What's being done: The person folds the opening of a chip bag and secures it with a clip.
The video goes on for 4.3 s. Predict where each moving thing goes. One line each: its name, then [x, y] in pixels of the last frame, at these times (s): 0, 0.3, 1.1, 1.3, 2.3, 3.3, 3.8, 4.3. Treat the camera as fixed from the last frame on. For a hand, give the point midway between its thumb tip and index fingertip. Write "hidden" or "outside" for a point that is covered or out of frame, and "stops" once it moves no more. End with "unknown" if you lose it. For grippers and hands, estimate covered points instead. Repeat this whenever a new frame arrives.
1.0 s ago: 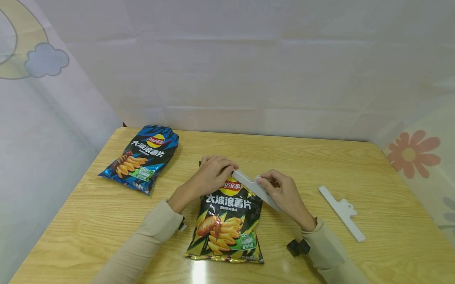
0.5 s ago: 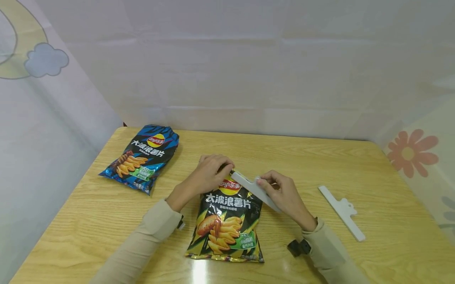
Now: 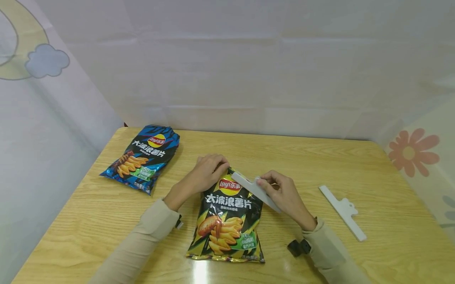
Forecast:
yellow and black chip bag: [228, 215] [228, 216] [228, 216] [228, 216] [228, 215] [247, 201] [253, 196] [257, 192]
white bag clip: [257, 191] [254, 189] [249, 186] [249, 186] [250, 185] [268, 175] [273, 172] [276, 169]
left hand: [234, 167] [235, 167] [235, 165] [235, 166] [235, 164] [221, 154] [213, 156] [207, 156]
right hand: [263, 181] [260, 179] [255, 177] [255, 177] [257, 180] [277, 170] [283, 167] [285, 164]

